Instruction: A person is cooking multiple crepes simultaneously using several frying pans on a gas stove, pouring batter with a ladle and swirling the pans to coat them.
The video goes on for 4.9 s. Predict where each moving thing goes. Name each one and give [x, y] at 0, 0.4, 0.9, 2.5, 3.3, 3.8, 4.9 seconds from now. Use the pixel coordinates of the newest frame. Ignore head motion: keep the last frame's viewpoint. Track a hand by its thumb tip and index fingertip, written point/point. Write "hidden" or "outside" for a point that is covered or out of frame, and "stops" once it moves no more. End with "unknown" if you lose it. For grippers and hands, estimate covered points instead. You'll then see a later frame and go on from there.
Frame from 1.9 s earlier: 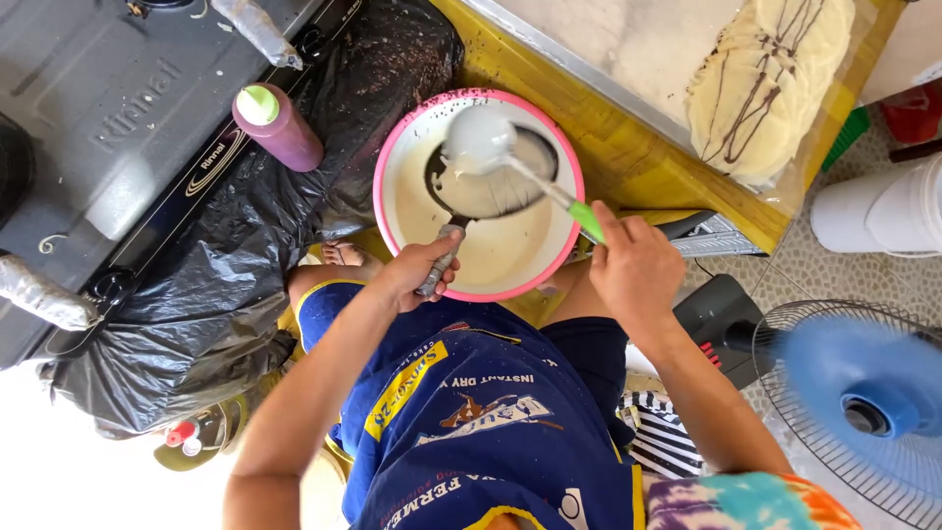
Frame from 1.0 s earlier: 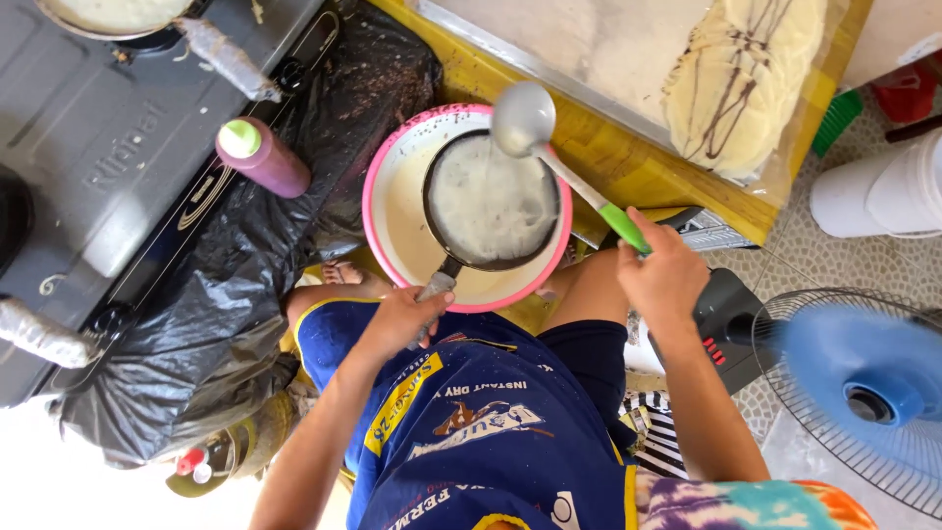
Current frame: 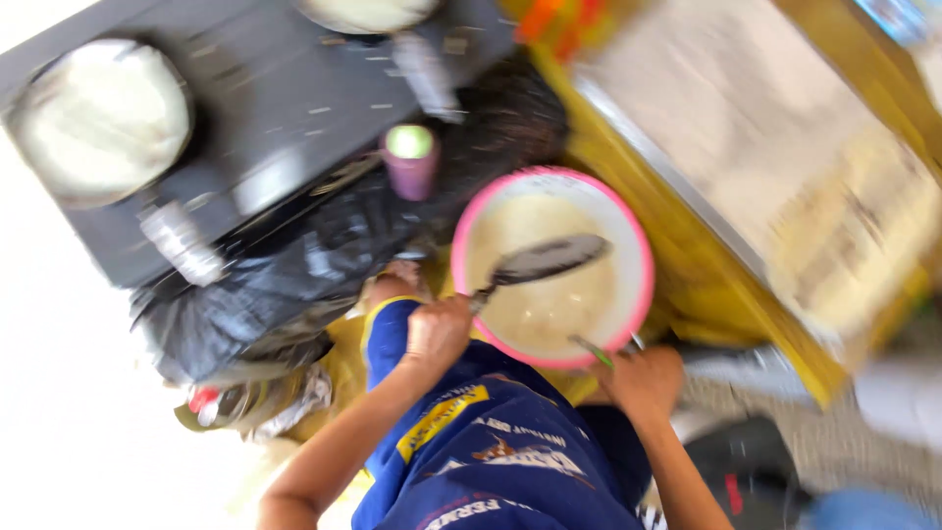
black frying pan with wrapped handle: [549, 259] [550, 251] [214, 119] hidden [205, 250] stops
black frying pan with wrapped handle: [103, 121] [103, 121] [182, 8] [928, 136] [228, 214] [489, 258] [230, 202]
metal ladle with green handle: [592, 350] [600, 352] [611, 354] stops
purple squeeze bottle with green cap: [411, 162] [411, 162] [411, 162] [411, 162] [420, 152] [555, 303] [431, 162]
left hand: [458, 308]/[457, 316] [464, 315]/[457, 317] [284, 235]/[300, 262] unknown
right hand: [596, 373]/[607, 369] [276, 250]/[278, 243] [293, 124]/[287, 149] outside [388, 186]/[444, 125] [537, 322]/[553, 277] [412, 192]/[442, 136]

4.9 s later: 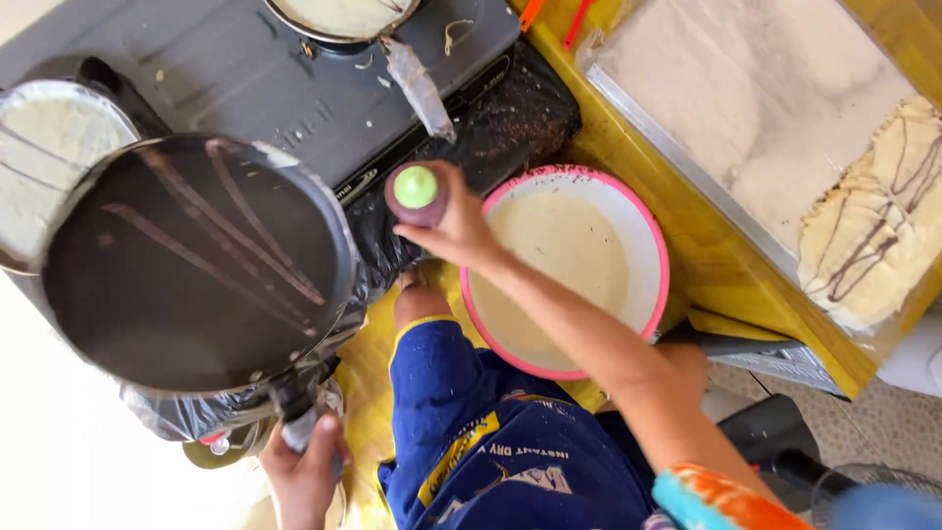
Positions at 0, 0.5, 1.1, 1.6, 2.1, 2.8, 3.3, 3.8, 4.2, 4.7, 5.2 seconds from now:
black frying pan with wrapped handle: [197, 265] [464, 228] [638, 294] [566, 285] [547, 271] [540, 237] [567, 222] [615, 293] [626, 285] [571, 276] [560, 263]
metal ladle with green handle: [629, 368] [629, 368] [629, 368] [615, 352] [666, 326] [654, 296] [661, 312] [665, 304] [715, 310] [668, 321] [665, 329]
purple squeeze bottle with green cap: [418, 196] [391, 189] stops
left hand: [335, 415]/[335, 422] [455, 396]/[441, 411] [561, 401]/[543, 412] [526, 397]/[500, 401] [490, 358]/[452, 360] [510, 317]/[498, 339] [546, 341]/[542, 358] [569, 365]/[548, 382] [567, 383]/[548, 392] [527, 370]/[499, 380] [515, 362]/[479, 369]
right hand: [400, 234]/[428, 167] [585, 206]/[585, 192] outside [620, 362]/[634, 349] [720, 362]/[722, 361] [719, 369]/[723, 343] [740, 401]/[740, 376] [704, 378]/[722, 351] [748, 394]/[772, 375] [713, 386]/[718, 367] [694, 399]/[705, 377]

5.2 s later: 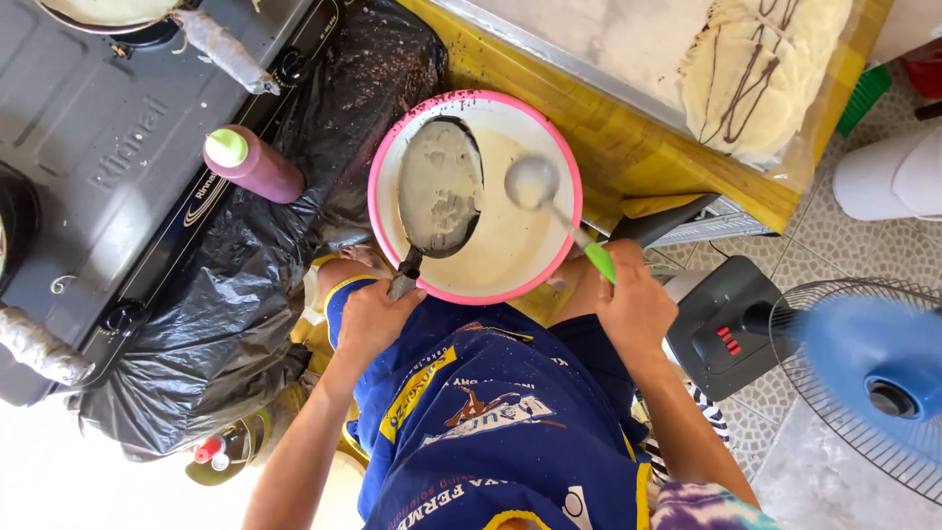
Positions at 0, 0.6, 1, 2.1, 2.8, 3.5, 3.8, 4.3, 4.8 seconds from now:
black frying pan with wrapped handle: [440, 187] [460, 183] [471, 194] [455, 172] [450, 179] outside outside [249, 64] [249, 64]
black frying pan with wrapped handle: [109, 10] [109, 10] [109, 10] [109, 10] [109, 10] outside [660, 17] outside outside
metal ladle with green handle: [562, 219] [584, 164] [535, 255] [558, 280] stops
left hand: [425, 292]/[397, 309] [438, 291]/[422, 307] [406, 280]/[373, 293] [401, 280]/[370, 278] [448, 274]/[443, 291] [226, 26]/[260, 51] [219, 26]/[241, 44] [355, 149]/[427, 172] [433, 229]/[452, 248]
right hand: [605, 276]/[612, 253] [630, 249]/[643, 218] [573, 291]/[562, 267] [506, 150]/[504, 122] [286, 75]/[289, 30] [566, 44]/[518, 22] [701, 179]/[660, 154] [789, 120]/[849, 75] [842, 73]/[872, 13]

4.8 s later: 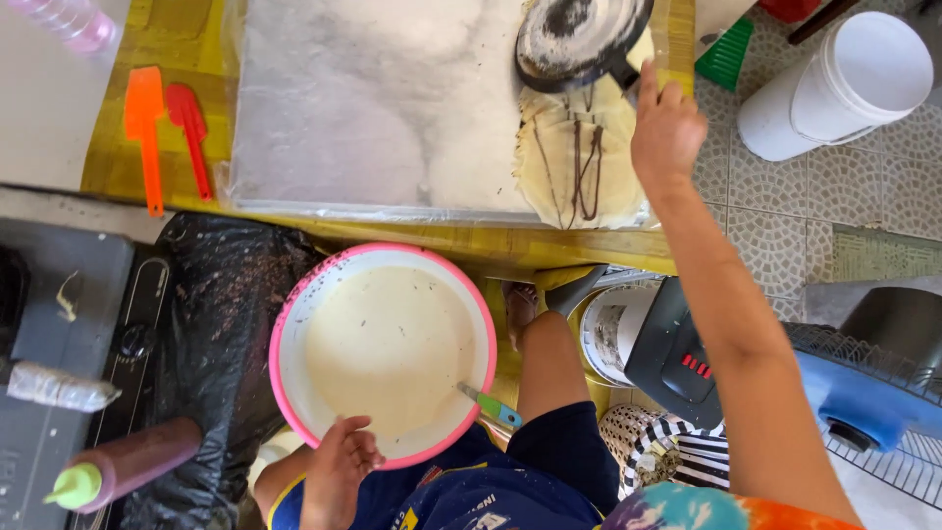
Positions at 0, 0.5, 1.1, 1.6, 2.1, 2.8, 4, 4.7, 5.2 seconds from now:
black frying pan with wrapped handle: [583, 35] [243, 168] outside [330, 427] [374, 405] outside [325, 382] [270, 392] [297, 345]
metal ladle with green handle: [489, 403] [489, 403] [489, 403] [489, 403] [489, 403] [489, 403] [455, 372] [340, 380] [359, 415]
purple squeeze bottle with green cap: [130, 462] [130, 462] [116, 450] [388, 407] [488, 440] [108, 480] [118, 473] stops
left hand: [336, 420]/[366, 423] [370, 415]/[324, 372] outside [382, 524]/outside [410, 506]/[413, 525] outside [327, 484]/[311, 506] [306, 487]/[334, 503] [356, 443]/[377, 458]
right hand: [655, 116]/[652, 63] [380, 269]/[394, 290] [111, 502]/[111, 421] [405, 451]/[392, 393] [443, 473]/[456, 409] [112, 529]/[93, 456] [540, 374]/[524, 352] [464, 388]/[431, 374] [481, 426]/[448, 410]

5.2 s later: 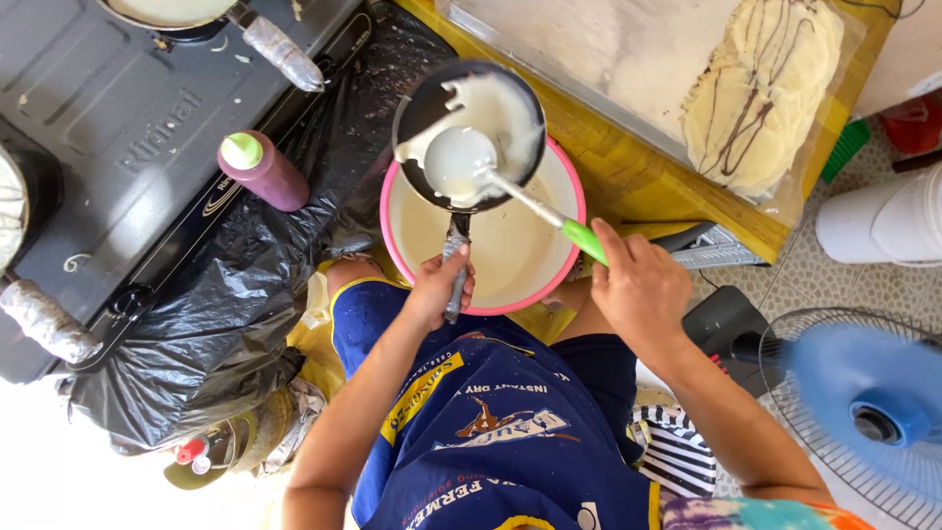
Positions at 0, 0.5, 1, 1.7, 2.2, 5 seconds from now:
black frying pan with wrapped handle: [12, 209] [12, 209] [12, 209] [12, 209] [12, 209] [801, 13]
black frying pan with wrapped handle: [468, 135] [507, 201] [521, 193] [487, 204] [468, 207] hidden
metal ladle with green handle: [521, 196] [547, 182] [582, 168] [542, 269] [540, 286] [568, 290]
left hand: [465, 246]/[471, 270] [467, 277]/[452, 301] [469, 288]/[459, 310] [417, 285]/[382, 295] [396, 285]/[397, 291] [404, 296]/[381, 304]
right hand: [607, 257]/[597, 224] [598, 251]/[602, 217] [630, 245]/[640, 214] [576, 300]/[569, 287] [552, 299]/[552, 284] [840, 119]/[874, 63]

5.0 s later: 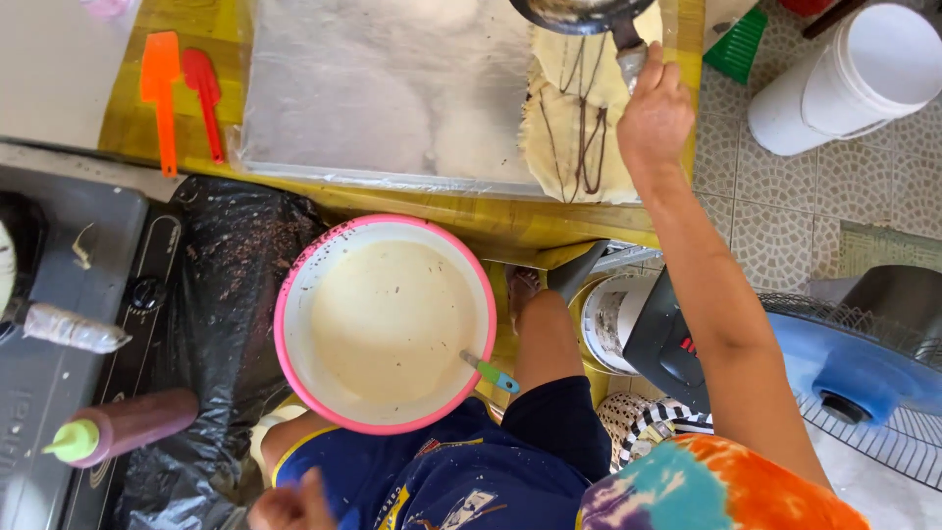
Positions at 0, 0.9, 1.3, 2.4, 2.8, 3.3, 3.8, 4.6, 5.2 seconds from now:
black frying pan with wrapped handle: [581, 9] outside [246, 434] [269, 385] outside [315, 385] [376, 344] [355, 335] [313, 327]
metal ladle with green handle: [489, 371] [489, 371] [489, 371] [489, 371] [489, 371] [489, 371] [489, 371] [480, 319] [396, 331]
purple squeeze bottle with green cap: [127, 425] [115, 419] [309, 406] [332, 357] [159, 393] [152, 403] stops
left hand: [313, 474]/[295, 492] outside outside [315, 513]/[324, 528] outside outside [382, 482]/[371, 497] [335, 449]/[306, 467] [322, 428]/[330, 454]
right hand: [659, 107]/[660, 46] [113, 468]/[112, 390] [280, 467]/[272, 369] [290, 412]/[296, 317] [162, 434]/[135, 370] [398, 299]/[401, 297] [644, 388]/[661, 383] [548, 328]/[548, 314] [493, 364]/[463, 344]

